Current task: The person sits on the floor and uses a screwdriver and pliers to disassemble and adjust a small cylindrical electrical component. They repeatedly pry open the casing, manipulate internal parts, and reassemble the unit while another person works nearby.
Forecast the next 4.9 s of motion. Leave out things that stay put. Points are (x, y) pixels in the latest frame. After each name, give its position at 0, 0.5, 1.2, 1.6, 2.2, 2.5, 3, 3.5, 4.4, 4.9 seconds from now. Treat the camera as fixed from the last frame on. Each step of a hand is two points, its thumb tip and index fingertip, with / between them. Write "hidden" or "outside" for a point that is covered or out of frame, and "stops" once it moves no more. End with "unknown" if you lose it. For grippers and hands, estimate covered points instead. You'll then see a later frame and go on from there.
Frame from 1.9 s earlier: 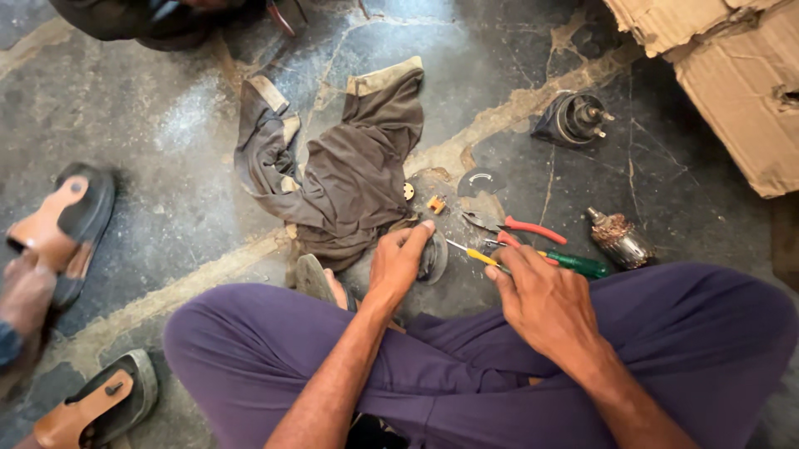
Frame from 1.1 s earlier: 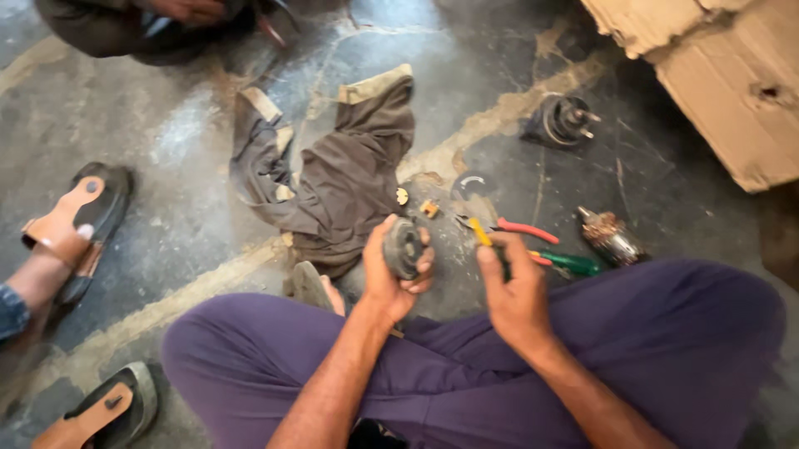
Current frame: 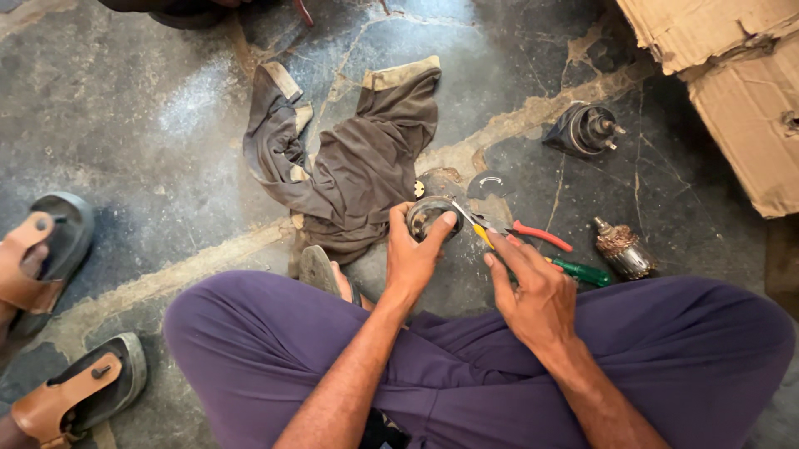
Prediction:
round metal motor end cap: (432, 218) (436, 230) (442, 246) (445, 255) (444, 259) (445, 251) (445, 253) (450, 252) (462, 255) (464, 256)
screwdriver with yellow collar and green handle: (486, 238) (476, 242) (494, 255) (499, 263) (501, 267) (494, 270) (490, 268) (490, 268) (492, 274) (517, 258)
left hand: (450, 214)/(422, 207) (458, 232)/(424, 214) (456, 256)/(434, 224) (454, 267)/(442, 232) (452, 272)/(441, 235) (457, 265)/(436, 232) (458, 263)/(434, 231) (462, 262)/(439, 231) (474, 262)/(450, 233) (471, 271)/(460, 235)
right hand: (489, 258)/(491, 232) (485, 274)/(479, 242) (504, 262)/(493, 246) (510, 268)/(505, 262) (509, 276)/(507, 271) (498, 279)/(505, 284) (494, 280)/(502, 284) (493, 276)/(498, 284) (492, 281)/(500, 292) (521, 265)/(524, 263)

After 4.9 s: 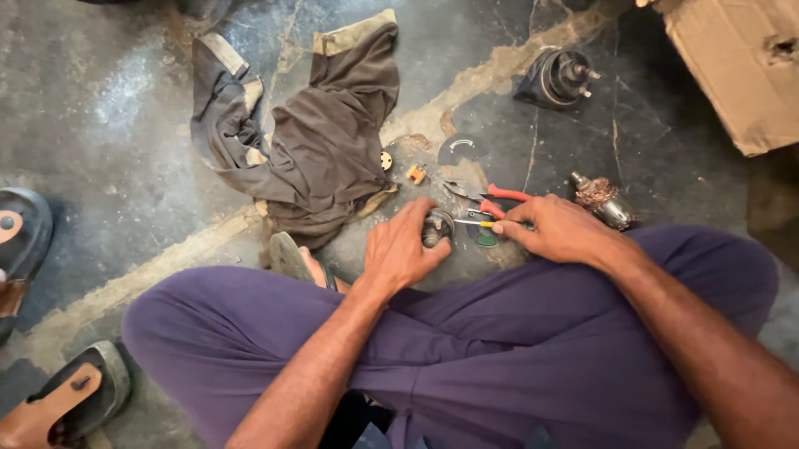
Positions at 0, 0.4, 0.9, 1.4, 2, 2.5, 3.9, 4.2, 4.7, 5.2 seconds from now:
round metal motor end cap: (437, 228) (428, 239) (422, 237) (411, 231) (432, 244) (431, 247) (437, 238) (435, 227) stops
screwdriver with yellow collar and green handle: (491, 224) (485, 233) (484, 233) (472, 221) (478, 231) (476, 241) (515, 199) (497, 218) (485, 225) (483, 228)
left hand: (446, 243)/(431, 207) (436, 256)/(430, 215) (432, 256)/(426, 218) (424, 238)/(410, 214) (447, 224)/(411, 217) (436, 219)/(417, 215) (451, 260)/(429, 209) (446, 257)/(435, 208) stops
right hand: (495, 231)/(499, 229) (499, 244)/(499, 226) (493, 247)/(495, 228) (487, 235)/(491, 215) (489, 238)/(494, 218) (485, 246)/(498, 231) (511, 209)/(526, 202) (497, 229)/(505, 212) (496, 241)/(498, 229) (495, 239)/(498, 233)

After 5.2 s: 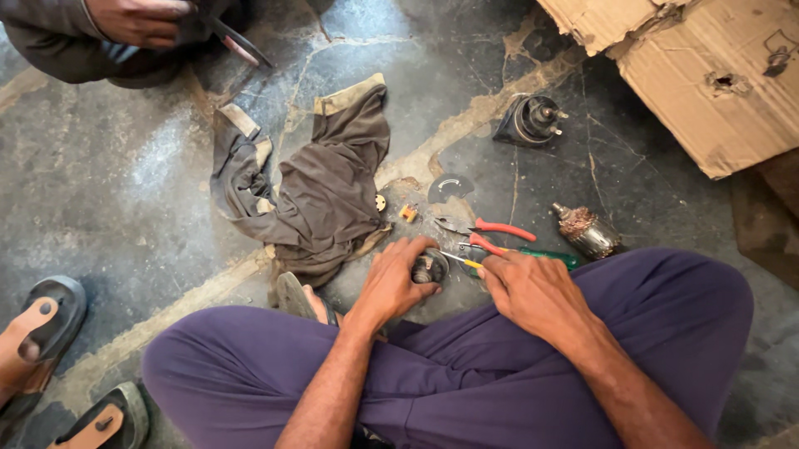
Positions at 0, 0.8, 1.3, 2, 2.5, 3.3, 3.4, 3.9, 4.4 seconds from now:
round metal motor end cap: (429, 267) (431, 279) (435, 285) (433, 273) (434, 263) (456, 291) (453, 285) (449, 263) (435, 260)
screwdriver with yellow collar and green handle: (474, 264) (477, 269) (479, 278) (482, 265) (481, 266) (490, 271) (500, 261) (558, 205) (515, 220)
left hand: (437, 292)/(435, 248) (426, 302)/(439, 264) (424, 307)/(444, 271) (443, 300)/(423, 251) (459, 286)/(429, 250) (473, 309)/(447, 267) (481, 309)/(454, 257) (479, 275)/(438, 232) (452, 242)/(419, 223)
right hand: (486, 275)/(490, 269) (482, 276)/(497, 269) (479, 277)/(507, 295) (489, 269)/(493, 261) (483, 275)/(499, 271) (492, 270)/(514, 283) (495, 253)/(507, 269) (558, 211)/(540, 225) (514, 228)/(508, 218)

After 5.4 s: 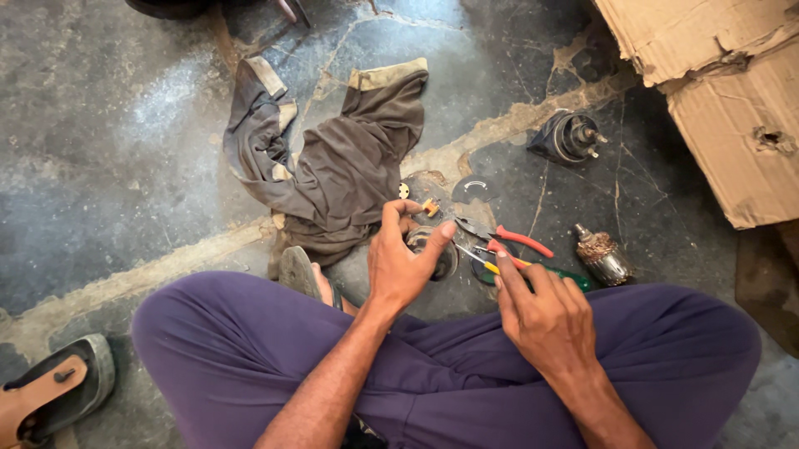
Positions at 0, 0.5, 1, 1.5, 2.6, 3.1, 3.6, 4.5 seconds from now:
round metal motor end cap: (431, 252) (413, 240) (417, 259) (432, 249) (461, 271) (468, 254) (483, 239) (458, 267)
screwdriver with yellow collar and green handle: (493, 268) (469, 258) (469, 279) (519, 251) (508, 226) hidden hidden (494, 252)
left hand: (450, 226)/(415, 208) (446, 229)/(408, 219) (444, 235)/(420, 235) (448, 264)/(427, 220) (440, 278)/(451, 233) (457, 269)/(461, 237) (478, 253)/(480, 218) (452, 259)/(426, 234)
right hand: (501, 282)/(500, 253) (466, 266)/(486, 263) (461, 273)/(485, 292) (506, 255)/(522, 249) (508, 248)/(513, 219) (474, 280)/(488, 230) (472, 265)/(495, 222) (505, 262)/(496, 229)

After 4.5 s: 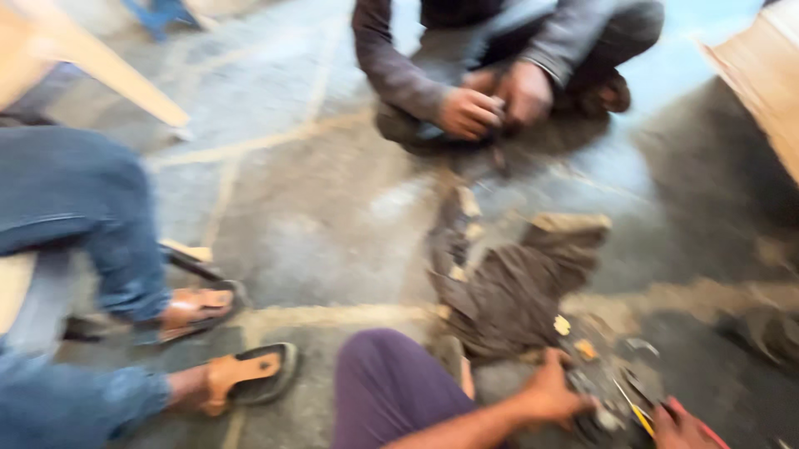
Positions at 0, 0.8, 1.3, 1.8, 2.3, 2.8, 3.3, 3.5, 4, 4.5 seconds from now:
round metal motor end cap: (597, 414) outside outside outside outside outside outside (616, 447) outside outside
screwdriver with yellow collar and green handle: (642, 418) (657, 446) (630, 444) outside (621, 433) (637, 448) outside (619, 433) outside outside
left hand: (593, 402)/(567, 366) outside/(596, 420) outside/(596, 435) outside/(597, 438) outside outside/(576, 441) outside outside outside/(577, 447) outside/(578, 441)
right hand: (655, 435)/(649, 393) outside/(661, 431) outside outside outside/(633, 447) outside outside outside/(629, 445) outside outside

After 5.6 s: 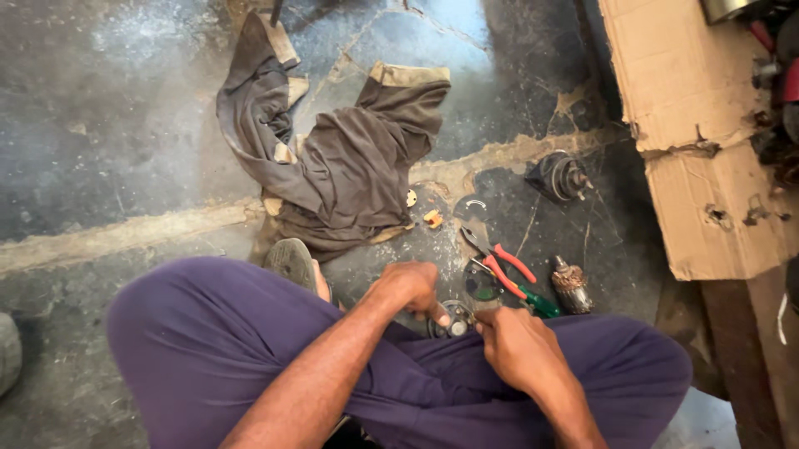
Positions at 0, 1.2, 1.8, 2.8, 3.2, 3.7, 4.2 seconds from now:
screwdriver with yellow collar and green handle: (476, 318) (475, 308) (472, 296) (476, 314) (474, 318) (476, 301) (481, 323)
left hand: (444, 324)/(418, 313) (444, 317)/(420, 302) (446, 319)/(423, 307) (444, 319)/(423, 304) (440, 316)/(420, 301) (447, 313)/(421, 299) (445, 325)/(428, 291)
right hand: (484, 326)/(479, 323) (482, 316)/(476, 307) (472, 320)/(471, 294) (482, 319)/(480, 317) (482, 331)/(478, 319) (475, 332)/(480, 302) (487, 333)/(486, 326)

